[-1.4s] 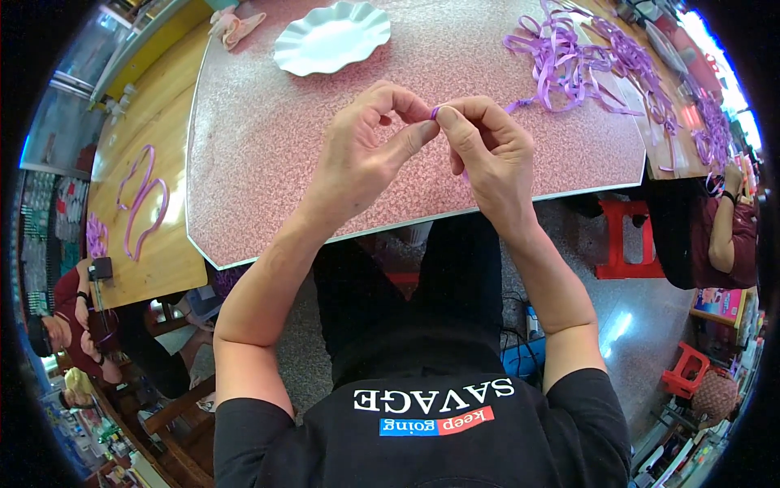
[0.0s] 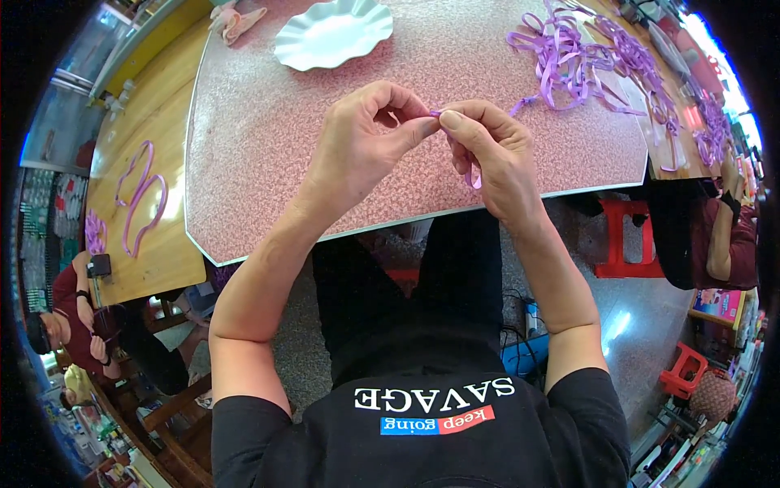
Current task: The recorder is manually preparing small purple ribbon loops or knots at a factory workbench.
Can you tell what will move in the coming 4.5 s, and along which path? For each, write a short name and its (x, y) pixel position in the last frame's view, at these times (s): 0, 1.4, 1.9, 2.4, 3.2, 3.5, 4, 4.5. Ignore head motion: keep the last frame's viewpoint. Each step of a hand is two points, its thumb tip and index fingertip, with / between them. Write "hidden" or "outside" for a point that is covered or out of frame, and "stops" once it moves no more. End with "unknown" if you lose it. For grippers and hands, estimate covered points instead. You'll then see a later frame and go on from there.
purple ribbon with clasp ends: (466, 165) (439, 119) (440, 128) (441, 130) (448, 135) (439, 150) (434, 142) (429, 145)
left hand: (435, 126)/(420, 120) (429, 125)/(422, 119) (434, 133)/(424, 127) (434, 132)/(425, 128) (428, 146)/(454, 118) (403, 141)/(417, 123) (415, 146)/(417, 133) (406, 146)/(404, 145)
right hand: (451, 115)/(439, 117) (445, 130)/(440, 124) (448, 136)/(443, 125) (451, 138)/(447, 130) (448, 147)/(442, 144) (447, 146)/(439, 143) stops

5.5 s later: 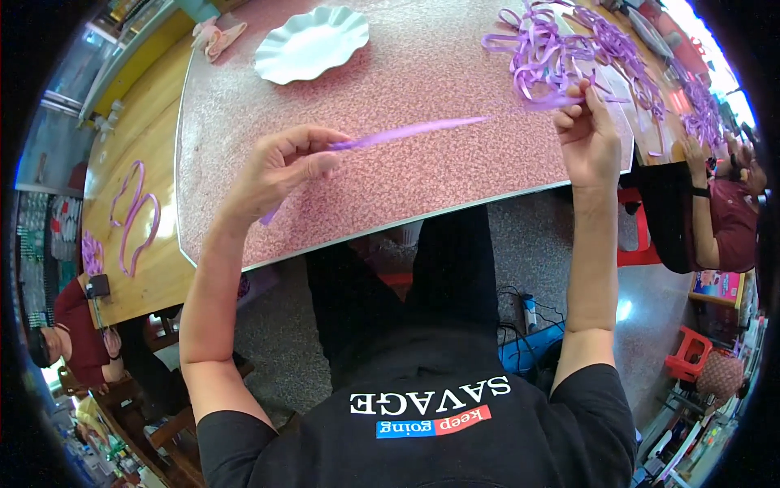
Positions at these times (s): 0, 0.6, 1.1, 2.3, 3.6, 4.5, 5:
purple ribbon with clasp ends: (420, 127) (410, 102) (406, 123) (458, 178) (447, 186) (386, 127) (390, 119)
left hand: (332, 153)/(340, 141) (325, 161)/(325, 161) (339, 134)/(334, 144) (399, 100)/(396, 132) (393, 143)/(385, 132) (381, 133)/(382, 127) (389, 129)/(379, 120)
right hand: (594, 92)/(582, 80) (564, 94)/(564, 75) (428, 127)/(430, 118) (415, 121)/(414, 107) (405, 120)/(398, 134) (404, 134)/(399, 124) (399, 122)/(398, 123)

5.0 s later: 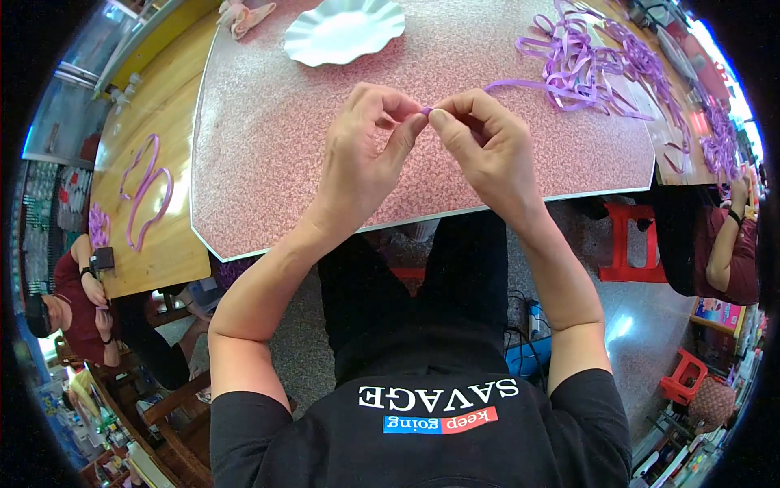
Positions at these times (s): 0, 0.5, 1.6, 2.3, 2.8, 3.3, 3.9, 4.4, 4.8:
purple ribbon with clasp ends: (427, 111) (475, 181) (470, 181) (475, 187) (484, 183) (486, 188) (493, 190) (490, 190) (477, 134)
left hand: (425, 121)/(416, 111) (421, 118)/(426, 106) (421, 115)/(423, 103) (422, 118)/(419, 111) (423, 124)/(420, 120) (420, 130)/(420, 123) (434, 149)/(437, 110) (423, 134)/(422, 122) (420, 135)/(420, 129)
right hand: (436, 116)/(434, 116) (447, 103)/(441, 119) (451, 98)/(440, 109) (447, 105)/(435, 118) (438, 122)/(431, 119) (437, 124)/(430, 125) (446, 125)/(440, 127) stops

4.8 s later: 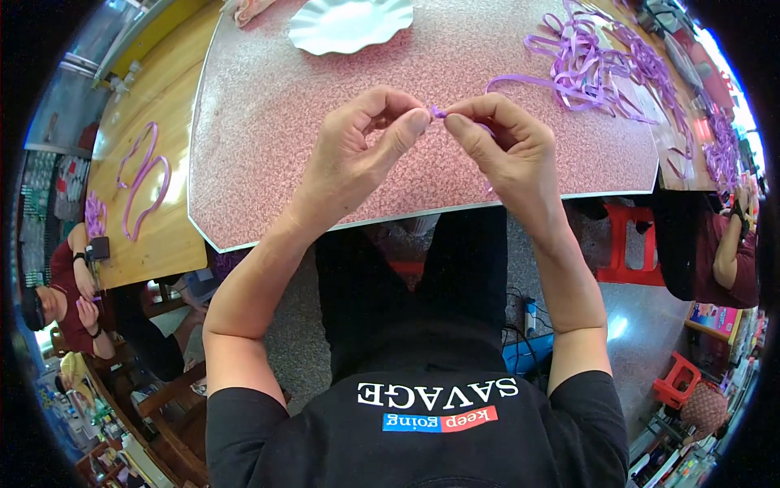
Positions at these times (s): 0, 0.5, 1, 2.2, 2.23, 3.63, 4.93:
purple ribbon with clasp ends: (485, 129) (477, 132) (477, 145) (477, 190) (476, 190) (502, 125) (476, 138)
left hand: (427, 127)/(427, 121) (433, 128)/(424, 115) (419, 130)/(416, 119) (438, 133)/(432, 123) (438, 134)/(433, 124) (403, 163)/(388, 161) (430, 169)/(425, 150)
right hand: (451, 123)/(448, 114) (450, 129)/(448, 117) (442, 130)/(441, 116) (459, 131)/(455, 117) (458, 132)/(455, 119) (426, 169)/(427, 165) (503, 124)/(494, 111)

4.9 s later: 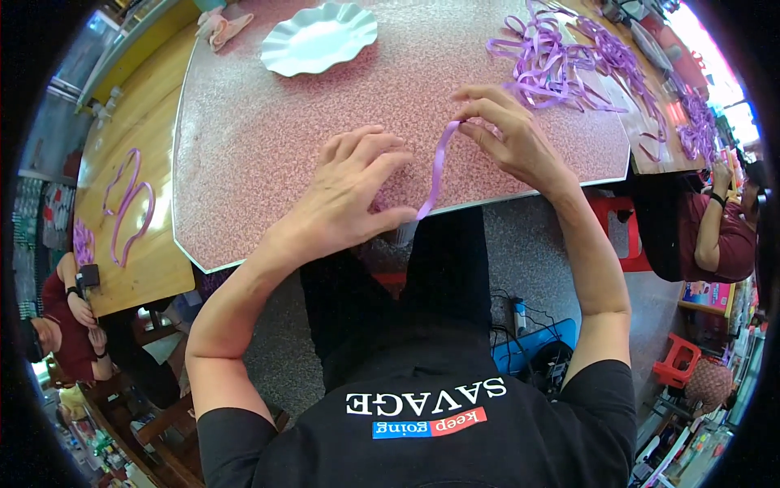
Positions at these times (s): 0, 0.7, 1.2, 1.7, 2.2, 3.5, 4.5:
purple ribbon with clasp ends: (444, 144) (481, 162) (516, 145) (395, 109) (393, 103) (381, 143) (428, 178)
left hand: (400, 178)/(394, 160) (424, 153)/(425, 158) (397, 168)/(390, 181) (203, 160)/(208, 168) (175, 168)/(183, 179) (509, 125)/(538, 111) (249, 128)/(275, 113)
right hand: (469, 128)/(459, 116) (438, 158)/(427, 131) (405, 176)/(393, 148) (559, 117)/(556, 113) (597, 120)/(589, 118) (589, 173)/(580, 160) (654, 150)/(649, 130)

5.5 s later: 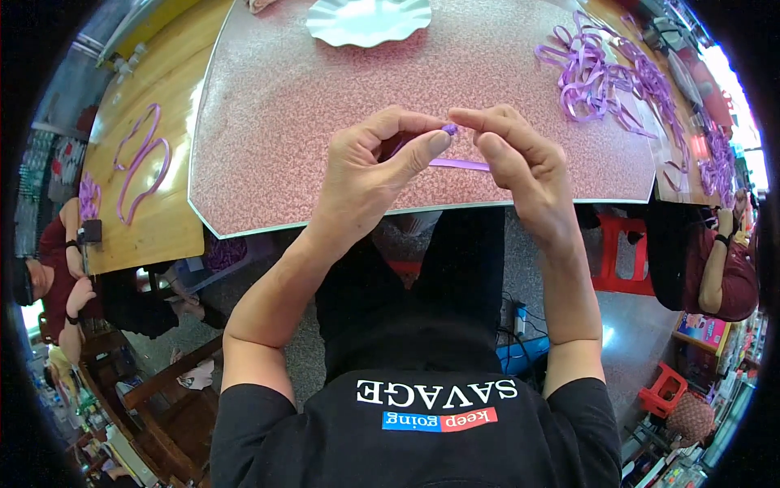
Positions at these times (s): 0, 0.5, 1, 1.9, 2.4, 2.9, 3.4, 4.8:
purple ribbon with clasp ends: (457, 163) (470, 159) (476, 162) (482, 196) (477, 196) (476, 196) (466, 240) (472, 236)
left hand: (442, 144)/(445, 133) (441, 134)/(448, 129) (457, 139)/(461, 133) (461, 153)/(470, 146) (465, 167)/(467, 158) (470, 166)/(469, 157) (474, 162)/(474, 154) (485, 149)/(491, 159)
right hand: (478, 142)/(464, 121) (514, 103)/(485, 83) (491, 127)/(473, 109) (495, 161)/(494, 145) (490, 168)/(486, 149) (487, 166)/(483, 152) (487, 165)/(489, 150) (502, 166)/(504, 146)

